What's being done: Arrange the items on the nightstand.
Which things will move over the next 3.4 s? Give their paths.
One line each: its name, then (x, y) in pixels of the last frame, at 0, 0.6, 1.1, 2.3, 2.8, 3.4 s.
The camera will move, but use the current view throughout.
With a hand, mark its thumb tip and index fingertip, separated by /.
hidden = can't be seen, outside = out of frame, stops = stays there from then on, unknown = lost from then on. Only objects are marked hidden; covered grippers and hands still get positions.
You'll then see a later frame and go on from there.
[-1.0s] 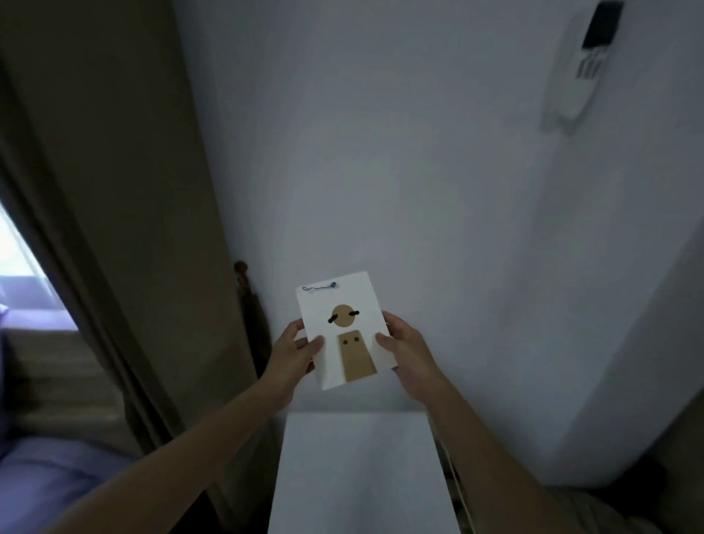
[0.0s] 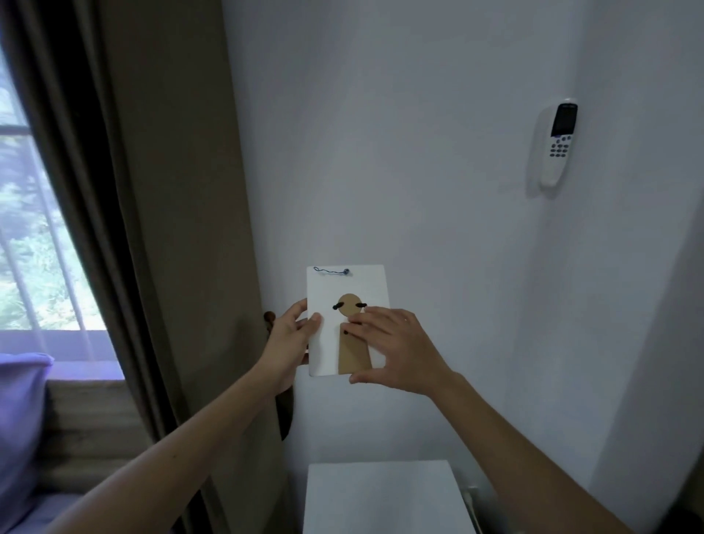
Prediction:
small white picture frame with cartoon girl: (348, 319) (338, 319) (371, 342) (378, 364) (373, 442) outside
left hand: (315, 315)/(318, 299) (306, 317)/(308, 302) (361, 368)/(361, 327) (345, 373)/(326, 304) (347, 458)/(325, 397) outside/(328, 524)
right hand: (343, 379)/(343, 324) (344, 358)/(339, 328) (370, 314)/(361, 327) (402, 355)/(417, 305) (393, 437)/(400, 384) outside/(396, 506)

